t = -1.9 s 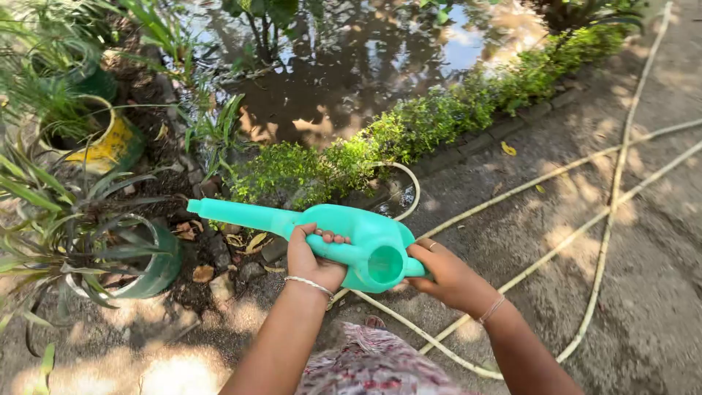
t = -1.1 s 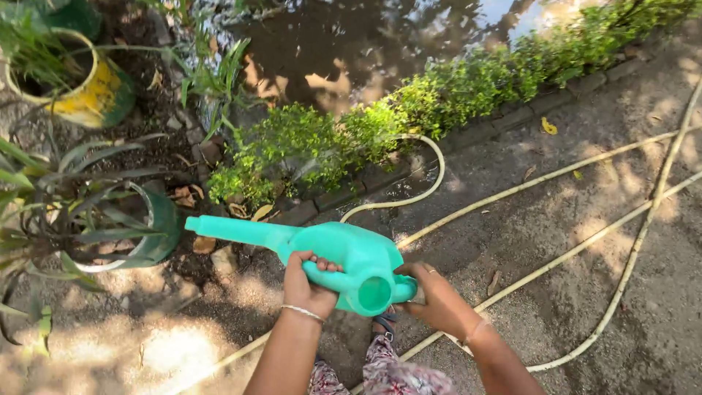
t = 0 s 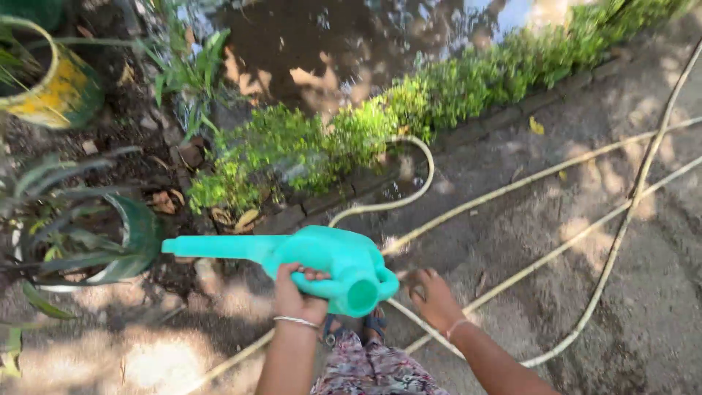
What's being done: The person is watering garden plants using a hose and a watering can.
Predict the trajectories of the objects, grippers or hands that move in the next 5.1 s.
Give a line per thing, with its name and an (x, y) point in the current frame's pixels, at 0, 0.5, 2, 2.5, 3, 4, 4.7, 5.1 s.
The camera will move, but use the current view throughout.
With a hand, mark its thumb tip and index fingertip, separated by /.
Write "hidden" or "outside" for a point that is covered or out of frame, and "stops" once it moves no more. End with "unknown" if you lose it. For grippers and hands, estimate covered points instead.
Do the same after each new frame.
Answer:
teal plastic watering can: (325, 261) (346, 228) hidden hidden (333, 234) (265, 282) (261, 303) (261, 303)
pale yellow garden hose: (415, 197) (415, 197) (415, 197) (409, 180) (424, 178) (367, 226) (350, 250) (488, 326)
left hand: (297, 262)/(298, 271) (323, 230)/(326, 239) unknown
right hand: (411, 292)/(411, 275) (391, 250)/(390, 225) (411, 156)/(413, 147) (414, 140)/(415, 134) (435, 158)/(440, 160) (412, 181)/(413, 184) (397, 194)/(404, 191) (385, 221)/(394, 213)

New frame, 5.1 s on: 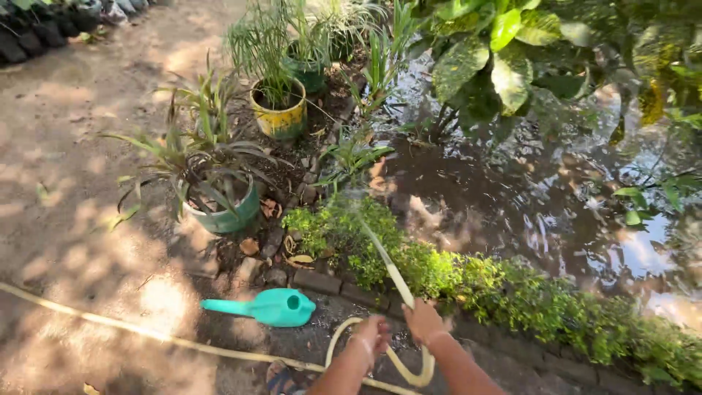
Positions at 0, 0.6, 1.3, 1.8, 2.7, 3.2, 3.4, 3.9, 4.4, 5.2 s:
pale yellow garden hose: (420, 380) (399, 386) (389, 363) stops
left hand: (377, 315)/(383, 322) (371, 274)/(391, 290) (360, 265)/(377, 284) (367, 263)/(381, 283) (369, 266)/(386, 285) (368, 268)/(380, 286) (366, 270)/(378, 290) (360, 272)/(373, 292) (362, 269)/(374, 288) (365, 271)/(379, 291)
right hand: (403, 306)/(415, 309) (382, 312)/(385, 301) (368, 306)/(370, 292) (372, 303)/(376, 290) (378, 312)/(380, 293) (379, 311)/(381, 297) stops

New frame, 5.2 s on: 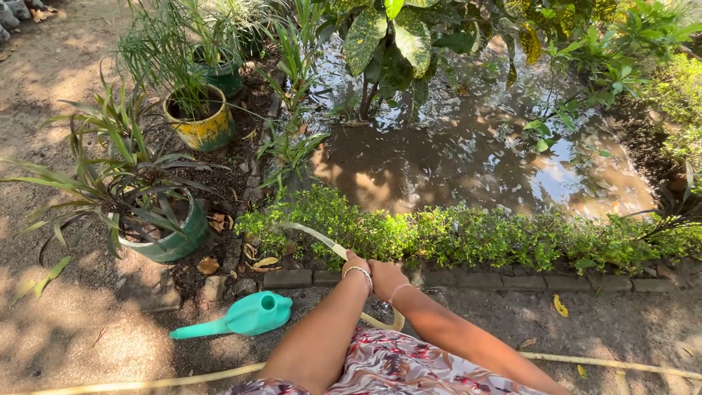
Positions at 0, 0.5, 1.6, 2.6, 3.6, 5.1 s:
pale yellow garden hose: (395, 326) (395, 327) (411, 345) (432, 354) (401, 347) (464, 379)
left hand: (346, 251)/(364, 265) (347, 252)/(363, 266) (384, 259)/(396, 279) (402, 266)/(419, 282) (383, 266)/(392, 287) (429, 299)/(447, 319)
right hand: (370, 280)/(368, 271) (371, 282)/(369, 272) (402, 294)/(402, 286) (425, 299)/(424, 290) (395, 298)/(398, 291) (461, 338)/(456, 320)

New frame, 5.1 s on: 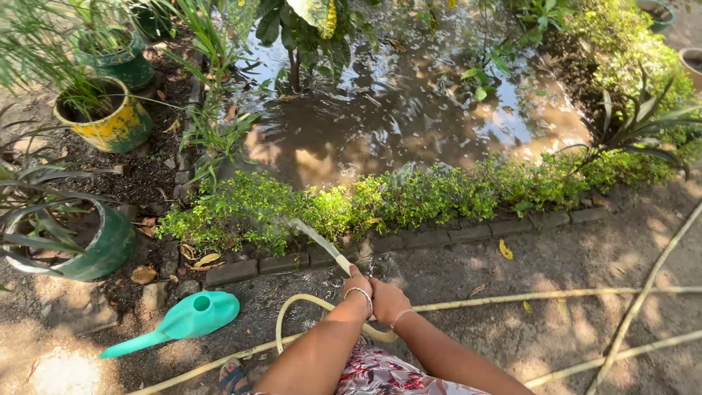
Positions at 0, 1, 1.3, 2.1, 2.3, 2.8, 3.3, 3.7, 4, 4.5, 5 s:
pale yellow garden hose: (382, 336) (362, 313) (362, 310) (359, 312) (361, 313) (361, 311) (347, 304) (323, 307) (307, 313) stops
left hand: (351, 265)/(371, 281) (323, 245)/(344, 260) (323, 239)/(343, 255) (318, 250)/(340, 264) (321, 254)/(343, 267) (320, 252)/(342, 265) (300, 247)/(322, 258) (282, 245)/(306, 257) (273, 246)/(296, 260) (277, 236)/(297, 254) (283, 229)/(301, 249)
right hand: (371, 299)/(368, 282) (347, 282)/(341, 260) (348, 277)/(342, 257) (340, 282)/(336, 265) (341, 286)/(338, 266) (342, 283)/(336, 264) (322, 278)/(319, 262) (299, 278)/(294, 260) (282, 279)/(281, 263) (280, 277)/(282, 257) (291, 267)/(291, 251)

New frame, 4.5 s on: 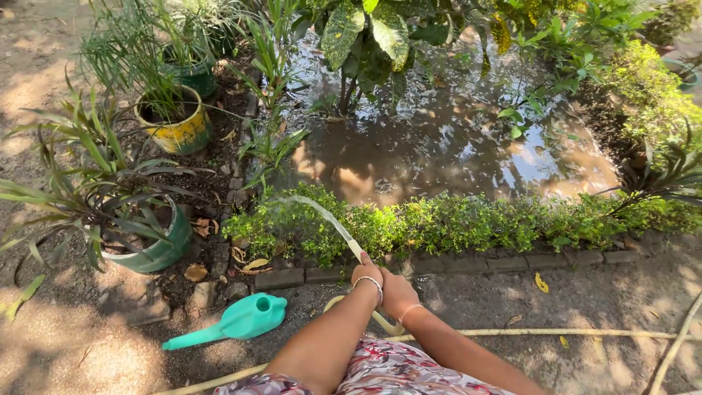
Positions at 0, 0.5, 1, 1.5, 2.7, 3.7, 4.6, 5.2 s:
left hand: (362, 251)/(378, 271) (371, 245)/(383, 266) (374, 244)/(389, 264) (374, 247)/(389, 266) (381, 246)/(395, 267) (390, 250)/(401, 273) (380, 253)/(394, 275) (374, 263)/(389, 282)
right hand: (379, 290)/(378, 272) (390, 282)/(387, 266) (394, 281)/(392, 266) (393, 283)/(392, 272) (393, 284)/(396, 272) (398, 290)/(400, 266) (390, 291)/(393, 279) (386, 297)/(389, 285)

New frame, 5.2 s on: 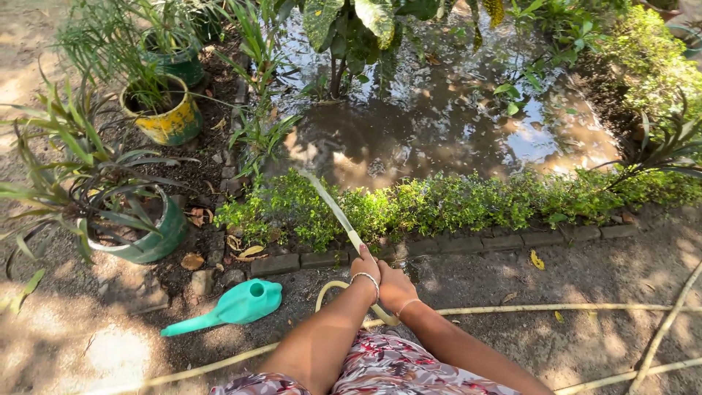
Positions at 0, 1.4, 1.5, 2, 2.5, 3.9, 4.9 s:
left hand: (362, 245)/(378, 263) (359, 246)/(377, 264) (359, 245)/(376, 263) (354, 241)/(371, 259) (350, 238)/(367, 254) (366, 231)/(381, 251) (360, 237)/(376, 255)

